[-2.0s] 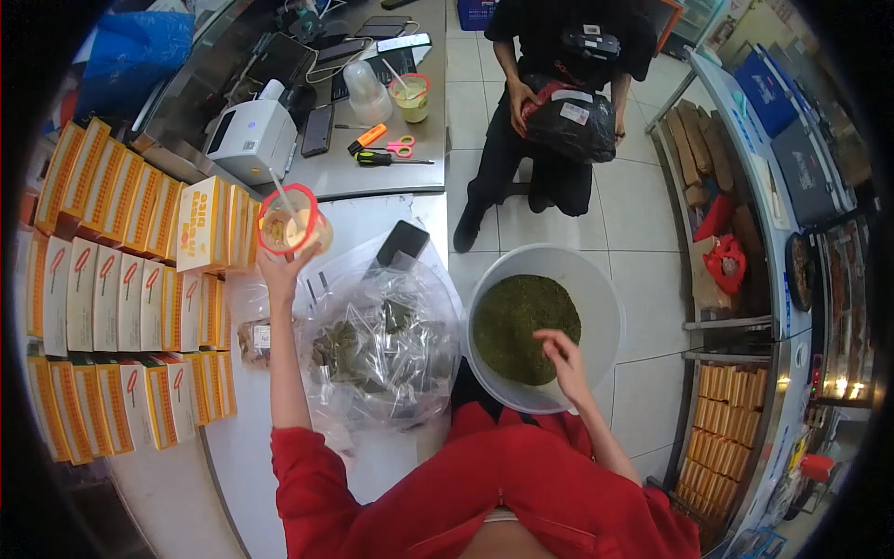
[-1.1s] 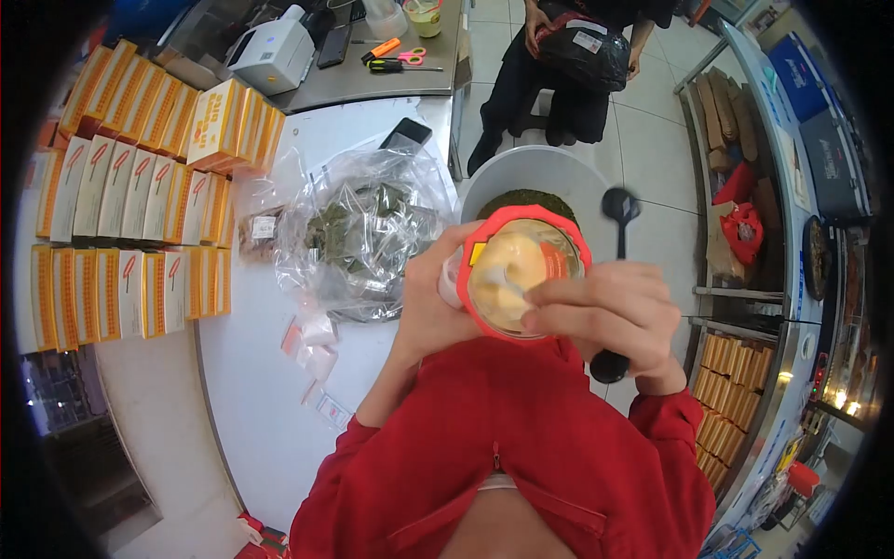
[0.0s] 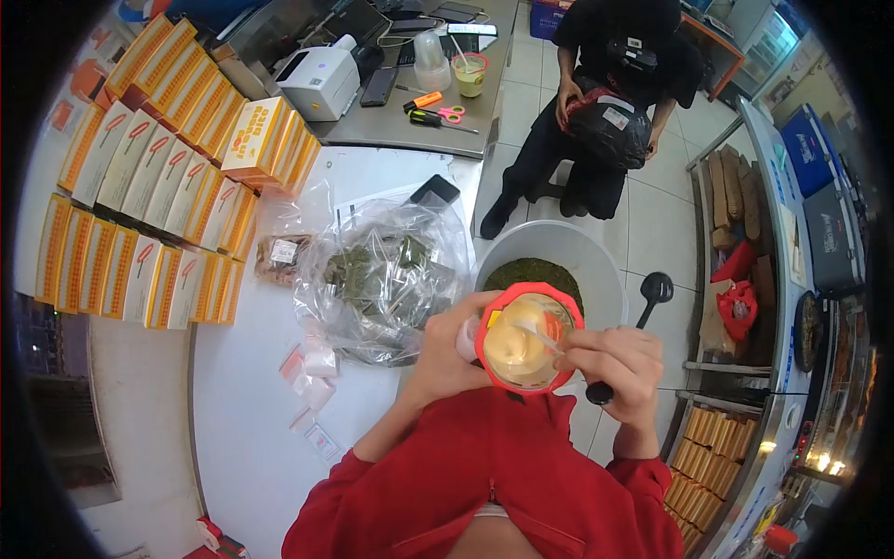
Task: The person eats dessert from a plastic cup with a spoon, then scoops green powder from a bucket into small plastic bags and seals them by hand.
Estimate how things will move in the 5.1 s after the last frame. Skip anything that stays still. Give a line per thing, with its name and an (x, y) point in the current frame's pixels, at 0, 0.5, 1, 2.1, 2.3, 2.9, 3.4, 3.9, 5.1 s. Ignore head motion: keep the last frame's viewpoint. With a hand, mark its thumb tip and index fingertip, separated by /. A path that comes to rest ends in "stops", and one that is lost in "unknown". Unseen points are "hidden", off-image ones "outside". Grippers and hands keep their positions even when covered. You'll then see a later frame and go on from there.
clear plastic dessert cup with red rim: (532, 341) (530, 331) (530, 343) (523, 348) (521, 345) (520, 358) (500, 528) outside outside
white plastic spoon: (542, 337) (547, 334) (547, 336) (563, 350) (565, 348) (577, 343) (617, 516) outside outside
long black plastic spoon: (636, 331) (639, 329) (641, 343) (627, 368) (629, 365) (637, 352) (639, 445) outside outside
right hand: (574, 371)/(568, 354) (580, 367)/(572, 352) (581, 360)/(574, 358) (607, 349)/(622, 341) (623, 340)/(640, 333) (653, 312)/(661, 303) (737, 403)/(743, 382) outside outside

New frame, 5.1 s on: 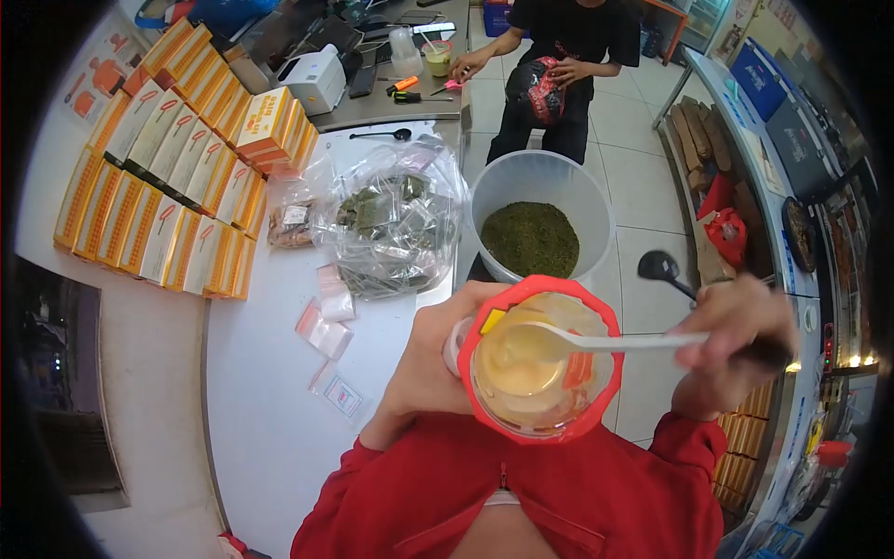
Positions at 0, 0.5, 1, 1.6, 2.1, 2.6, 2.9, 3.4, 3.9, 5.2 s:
clear plastic dessert cup with red rim: (539, 359) (540, 339) (536, 333) (543, 314) (534, 329) (547, 451) (553, 466) (556, 420) (559, 349) (558, 427)
white plastic spoon: (598, 342) (618, 333) (577, 322) (560, 322) (597, 303) (712, 419) (736, 436) (690, 397) (582, 362) (704, 392)
long black plastic spoon: (705, 303) (715, 323) (663, 311) (645, 310) (658, 290) (693, 313) (708, 319) (713, 315) (688, 329) (698, 297)
left hand: (531, 402)/(523, 294) (537, 358)/(517, 284) (530, 337)/(509, 270) (535, 326)/(517, 258) (527, 340)/(502, 273) (532, 432)/(552, 369) (544, 464)/(572, 398) (559, 427)/(579, 359) (555, 355)/(545, 290) (551, 412)/(564, 353)
right hand: (694, 336)/(720, 316) (646, 406)/(694, 379) (612, 342)/(633, 324) (606, 338)/(617, 332) (674, 247)/(679, 241) (798, 259)/(784, 240) (823, 295)/(806, 265) (789, 303)/(792, 274) (629, 375)/(644, 356) (783, 247)/(774, 233)

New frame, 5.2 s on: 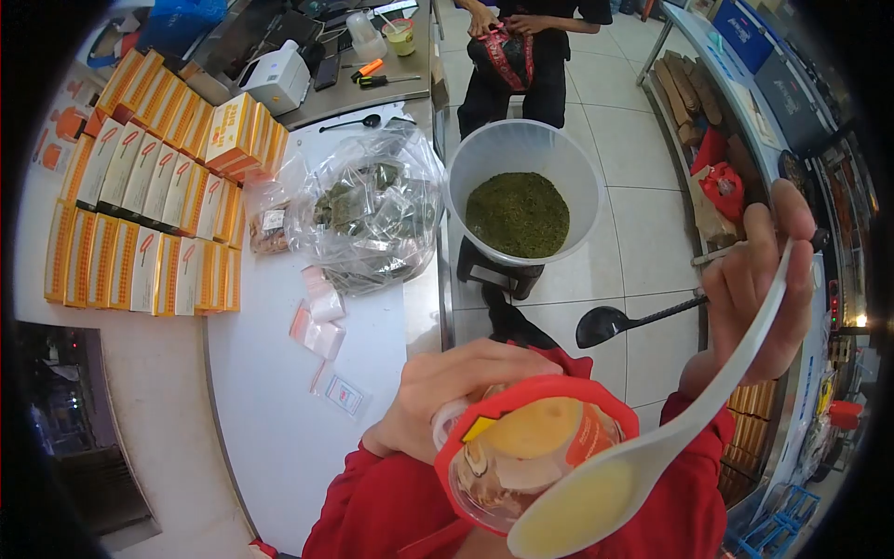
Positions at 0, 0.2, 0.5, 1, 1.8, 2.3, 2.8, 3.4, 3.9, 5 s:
clear plastic dessert cup with red rim: (531, 450) (531, 453) (533, 451) (529, 471) (521, 387) (512, 347) (511, 345) (506, 339) (513, 350) (530, 490)
white plastic spoon: (694, 419) (694, 414) (705, 408) (739, 455) (618, 366) (556, 331) (545, 329) (562, 327) (580, 310) (752, 463)
long black plastic spoon: (691, 303) (691, 300) (708, 298) (702, 311) (684, 306) (641, 326) (643, 323) (652, 308) (650, 289) (713, 336)
left hand: (524, 434)/(535, 368) (518, 442)/(537, 374) (517, 445)/(541, 376) (523, 451)/(538, 383) (518, 367)/(500, 304) (510, 343)/(487, 284) (501, 345)/(476, 281) (495, 352)/(465, 285) (498, 351)/(476, 282) (526, 478)/(552, 413)
right hand: (799, 245)/(788, 224) (799, 245)/(791, 223) (817, 253)/(797, 213) (844, 290)/(836, 257) (739, 393)/(764, 366) (586, 354)/(600, 350) (595, 345)/(624, 330) (649, 298)/(683, 288) (669, 227)/(669, 206) (835, 335)/(833, 281)

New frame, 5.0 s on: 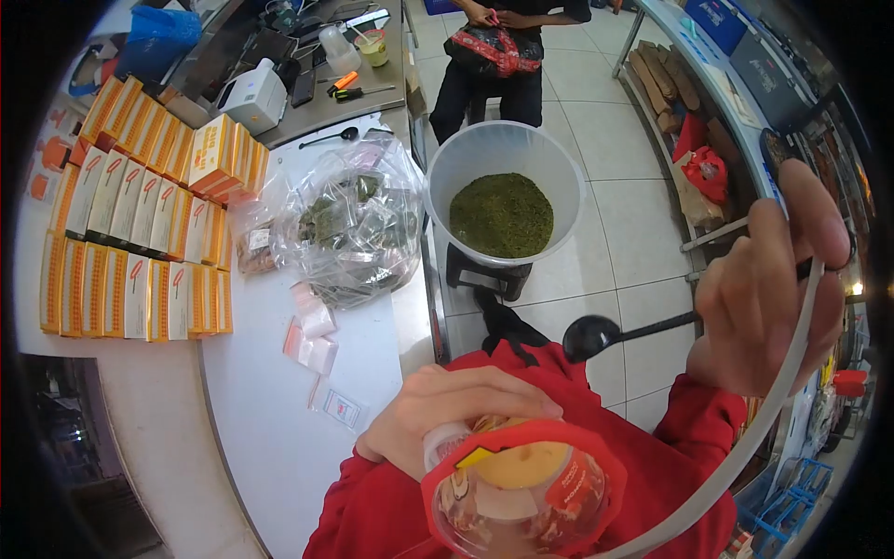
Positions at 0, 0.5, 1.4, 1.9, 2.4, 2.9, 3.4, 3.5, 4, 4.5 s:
clear plastic dessert cup with red rim: (522, 489) (522, 374) (511, 365) (510, 367) (505, 359) (499, 355) (497, 355) (497, 353) (491, 331) (491, 312)
white plastic spoon: (747, 447) (559, 416) (527, 363) (525, 373) (541, 366) (519, 352) (546, 333) (546, 329) (539, 336) (539, 286)
long black plastic spoon: (691, 317) (677, 319) (657, 300) (659, 304) (676, 327) (627, 342) (641, 316) (641, 312) (638, 305) (633, 278)
left hand: (518, 477)/(538, 409) (519, 408)/(506, 310) (515, 386)/(493, 301) (511, 375)/(489, 302) (488, 367)/(466, 295) (496, 353)/(464, 289) (489, 355)/(458, 288) (489, 355)/(458, 288) (485, 348)/(450, 281) (491, 345)/(453, 272)
right hand: (826, 303)/(818, 246) (647, 433)/(629, 439) (577, 406)/(562, 419) (578, 408)/(563, 427) (582, 401)/(575, 432) (570, 365)/(585, 364) (618, 320)/(640, 305) (622, 314)/(647, 300) (622, 330)/(647, 338) (631, 247)/(652, 232)

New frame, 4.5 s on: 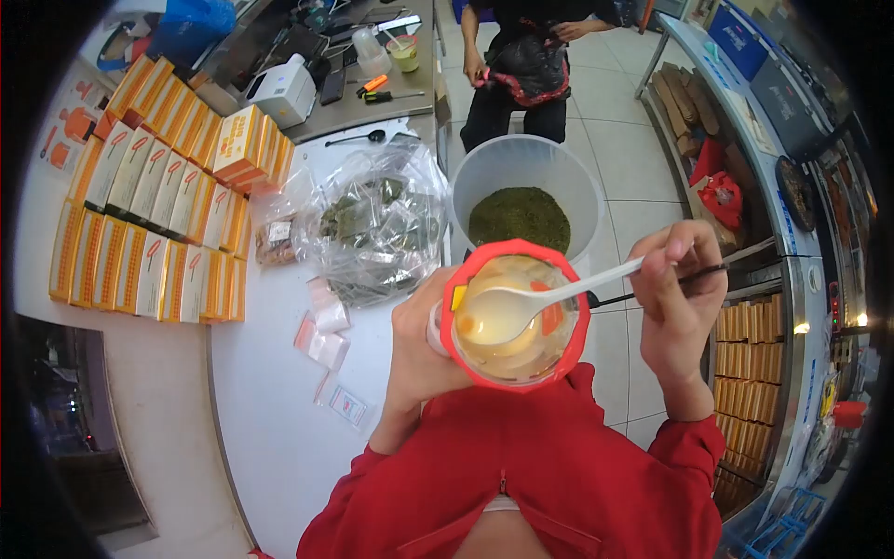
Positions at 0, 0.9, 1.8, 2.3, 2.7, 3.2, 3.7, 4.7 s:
clear plastic dessert cup with red rim: (514, 316) (508, 304) (504, 300) (504, 307) (522, 408) (521, 468) (518, 388) (522, 352)
white plastic spoon: (563, 292) (562, 272) (564, 282) (568, 276) (652, 354) (739, 492) (625, 374) (573, 367)
long black plastic spoon: (650, 289) (642, 278) (640, 281) (636, 276) (685, 282) (708, 334) (718, 309) (686, 323)
left hand: (511, 348)/(481, 275) (512, 340)/(475, 277) (505, 337)/(472, 270) (501, 329)/(472, 271) (514, 427)/(532, 346) (440, 494)/(533, 391) (473, 484)/(521, 335) (504, 431)/(491, 303)
right hand: (650, 261)/(669, 248) (652, 239)/(660, 225) (648, 241)/(652, 227) (650, 219)/(647, 208) (760, 217)/(745, 191) (853, 341)/(847, 302) (721, 336)/(765, 299) (636, 407)/(607, 399)

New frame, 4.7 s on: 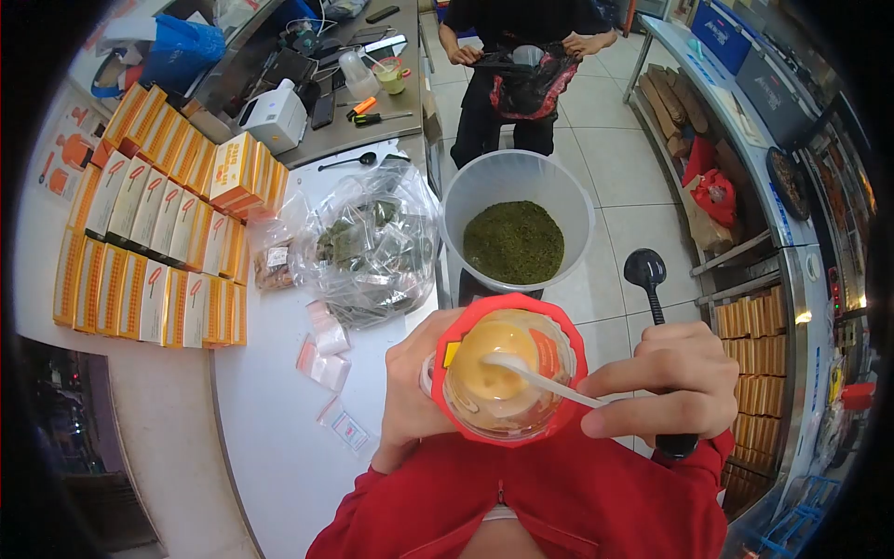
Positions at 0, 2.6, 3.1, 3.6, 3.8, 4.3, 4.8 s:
clear plastic dessert cup with red rim: (508, 369) hidden hidden (442, 307) (391, 345) (305, 496) (275, 554)
white plastic spoon: (548, 383) (396, 397) (383, 422) (415, 315) (370, 367) (308, 453) (277, 496)
long black plastic spoon: (659, 335) (555, 368) (542, 359) (543, 260) hidden hidden hidden
right hand: (613, 419)/(580, 413) (374, 465)/(375, 467) (386, 496)/(379, 503) (477, 338)/(442, 322) (406, 348)/(361, 351) unknown

